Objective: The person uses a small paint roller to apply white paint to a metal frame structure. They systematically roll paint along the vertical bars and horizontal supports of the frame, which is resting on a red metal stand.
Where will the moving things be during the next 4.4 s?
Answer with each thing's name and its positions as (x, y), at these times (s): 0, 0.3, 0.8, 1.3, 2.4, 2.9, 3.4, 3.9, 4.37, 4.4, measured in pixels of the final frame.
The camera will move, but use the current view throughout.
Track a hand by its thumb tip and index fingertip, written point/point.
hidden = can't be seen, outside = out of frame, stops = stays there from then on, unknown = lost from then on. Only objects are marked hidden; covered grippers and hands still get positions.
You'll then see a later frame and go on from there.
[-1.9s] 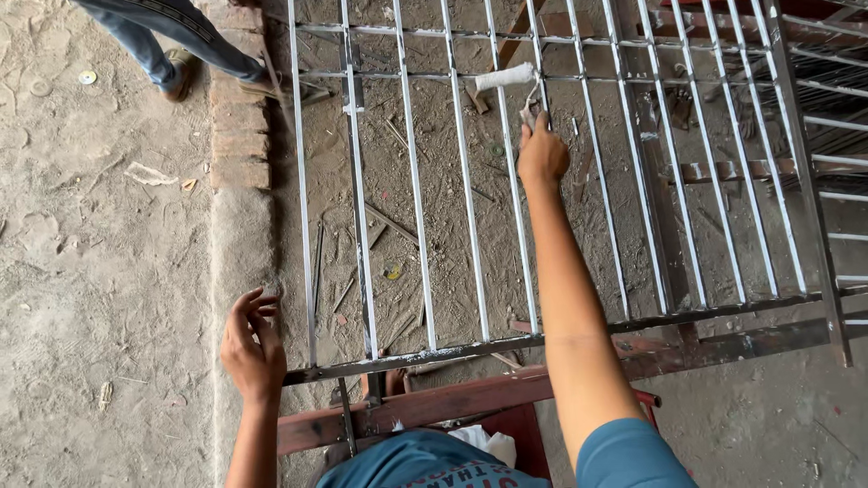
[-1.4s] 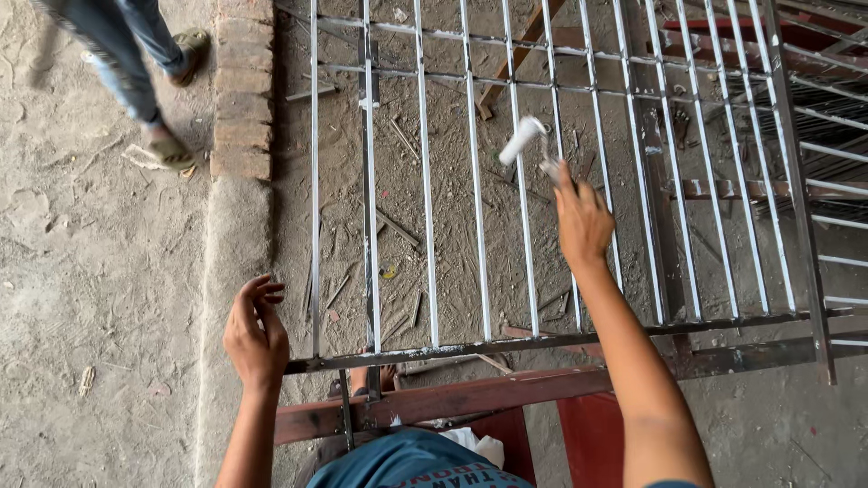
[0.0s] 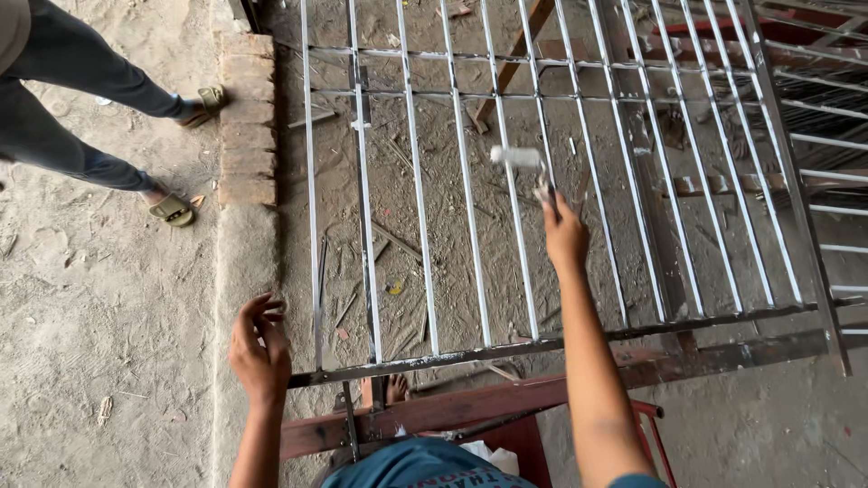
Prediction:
small white paint roller: (534, 174) (519, 124) (527, 203) (584, 323) (536, 273) (519, 141) (524, 159) (555, 292) (562, 364) (561, 363)
left hand: (262, 316)/(269, 297) (260, 318)/(266, 299) (256, 315)/(260, 294) (241, 317)/(252, 300) (251, 320)/(260, 303) (256, 319)/(262, 300) (255, 314)/(264, 296) (259, 311)/(267, 292) (222, 322)/(232, 304) (223, 323)/(232, 304)
right hand: (547, 204)/(558, 191) (529, 138)/(534, 147) (555, 237)/(544, 239) (598, 365)/(613, 353) (553, 308)/(568, 293) (527, 172)/(541, 163) (537, 194)/(553, 176) (568, 328)/(584, 305) (578, 410)/(590, 386) (577, 413)/(589, 390)

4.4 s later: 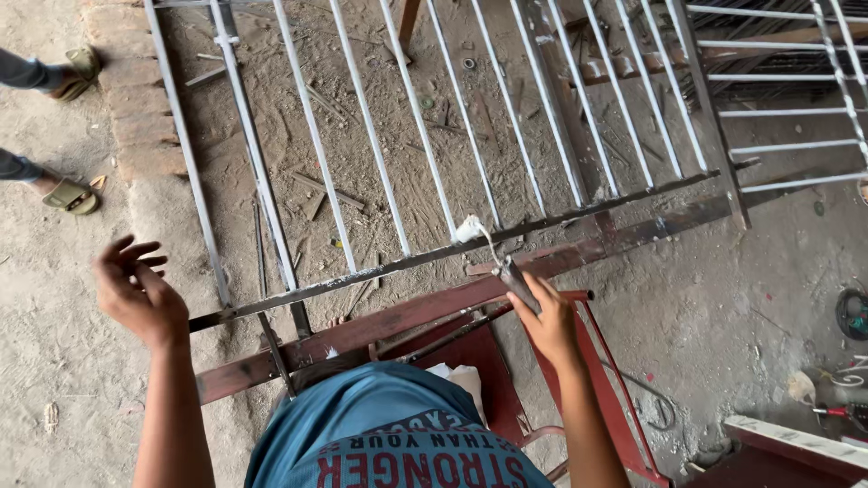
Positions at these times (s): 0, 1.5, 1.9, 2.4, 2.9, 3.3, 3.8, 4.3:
small white paint roller: (492, 253) (440, 144) (467, 234) (418, 115) (439, 183) (539, 226) (544, 208) (613, 274)
left hand: (130, 264)/(135, 243) (133, 255)/(134, 233) (137, 264)/(136, 241) (145, 263)/(141, 237) (163, 253)/(153, 231) (155, 241)/(158, 224) (156, 240)/(151, 216) (159, 230)/(159, 207)
right hand: (512, 296)/(522, 274) (459, 181)/(466, 153) (478, 287)/(483, 254) (428, 166)/(433, 138) (460, 232)/(453, 197) (533, 295)/(526, 269) (515, 275)/(501, 263) (559, 288)/(564, 292)

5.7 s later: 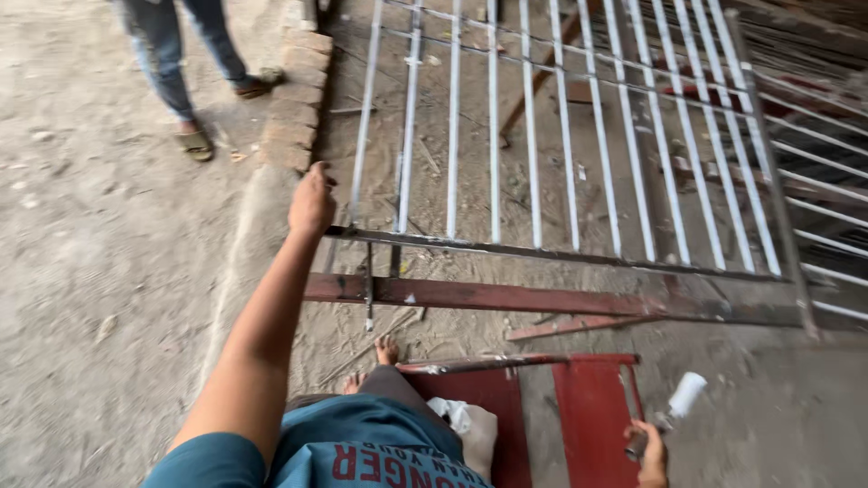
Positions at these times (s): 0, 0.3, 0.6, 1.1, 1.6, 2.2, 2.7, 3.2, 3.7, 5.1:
small white paint roller: (673, 412) (669, 444) (675, 469) outside outside (717, 450) (595, 273) (565, 287) (556, 292) (558, 196)
left hand: (322, 196)/(328, 169) (316, 194)/(319, 177) (321, 195)/(321, 171) (314, 194)/(318, 173) (272, 206)/(268, 177) (224, 206)/(238, 199) (434, 220)/(440, 205) (444, 212)/(443, 202) (439, 215)/(435, 209) (430, 208)/(428, 207)
right hand: (637, 404)/(624, 416) (642, 434)/(623, 433) (638, 459)/(627, 466) outside outside (669, 446)/(672, 460) (598, 319)/(579, 310) (572, 327)/(561, 336) (568, 330)/(567, 342) (566, 222)/(573, 225)

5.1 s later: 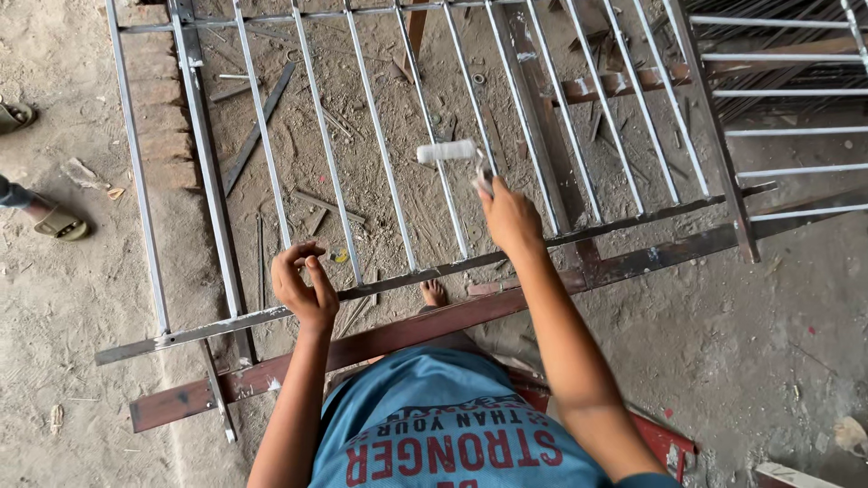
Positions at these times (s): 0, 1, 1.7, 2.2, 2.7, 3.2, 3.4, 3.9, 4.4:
small white paint roller: (465, 160) (486, 245) (427, 59) (437, 77) (480, 209) (444, 77) (429, 48) (449, 81) (508, 237)
left hand: (310, 253)/(309, 248) (315, 253)/(319, 248) (317, 259)/(319, 253) (316, 259)/(317, 252) (321, 253)/(321, 247) (329, 255)/(318, 243) (338, 255)/(326, 244) (335, 247)/(327, 238) (322, 256)/(314, 245)
right hand: (482, 189)/(493, 186) (503, 279)/(518, 257) (438, 81)/(453, 80) (453, 105)/(465, 102) (499, 239)/(514, 225) (459, 104)/(470, 119) (445, 67)/(458, 74) (466, 108)/(479, 107) (536, 274)/(549, 251)

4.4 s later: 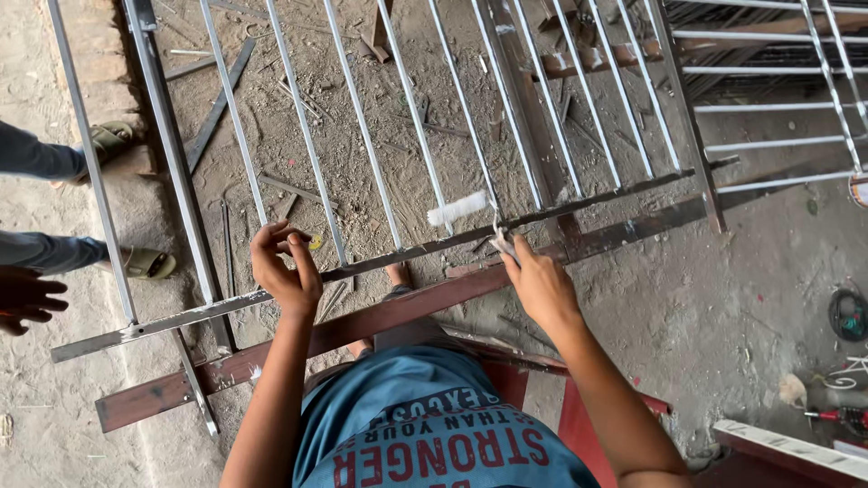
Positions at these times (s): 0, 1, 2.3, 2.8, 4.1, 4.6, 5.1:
small white paint roller: (479, 220) (515, 210) (518, 223) (521, 222) (504, 182) (462, 61) (440, 46)
left hand: (290, 234)/(281, 223) (297, 225)/(285, 215) (292, 220)/(285, 212) (288, 225)/(280, 218) (292, 241)/(288, 233) (295, 247)/(290, 242) (281, 248)/(273, 245)
right hand: (505, 256)/(519, 234) (540, 258)/(549, 228) (539, 253)/(554, 261) (545, 254)/(560, 263) (520, 213)/(537, 223) (474, 89)/(488, 102) (458, 64)/(474, 81)

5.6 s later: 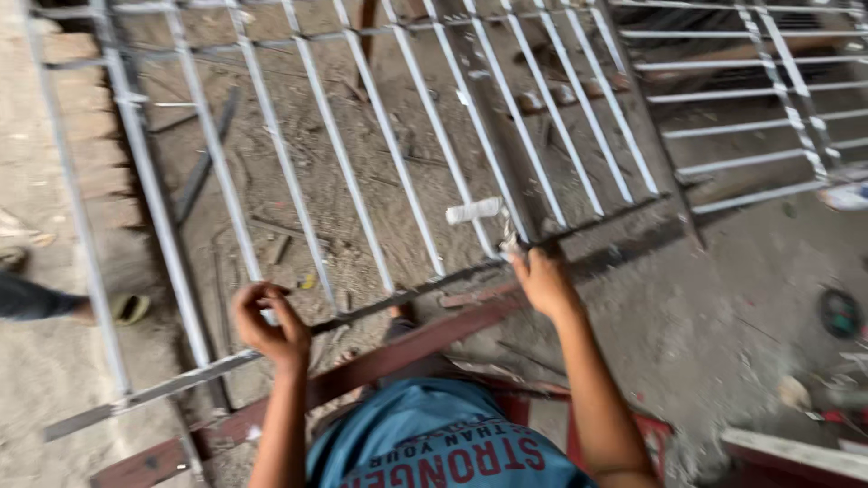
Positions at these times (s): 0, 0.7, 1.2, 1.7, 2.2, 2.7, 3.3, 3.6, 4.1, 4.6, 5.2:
small white paint roller: (491, 222) (565, 232) (554, 238) (541, 247) (525, 256) (516, 223) (513, 209) (503, 199) (505, 198) (544, 235) (549, 262)
left hand: (270, 287)/(264, 283) (249, 295)/(245, 292) (210, 321)/(197, 316) (172, 359)/(166, 354) (163, 393)/(155, 378) (198, 383)/(203, 374) (473, 267)/(462, 262) (470, 261)/(459, 258) (468, 260)/(458, 255) (466, 259)/(455, 252) (461, 262)/(449, 255)
right hand: (509, 255)/(528, 262) (580, 287)/(584, 280) (583, 270)/(590, 254) (597, 267)/(580, 281) (569, 284)/(565, 286) (559, 255)/(563, 254) (548, 239)/(554, 249) (534, 225)/(543, 228) (539, 226)/(546, 234) (584, 257)/(586, 256) (594, 306)/(585, 273)

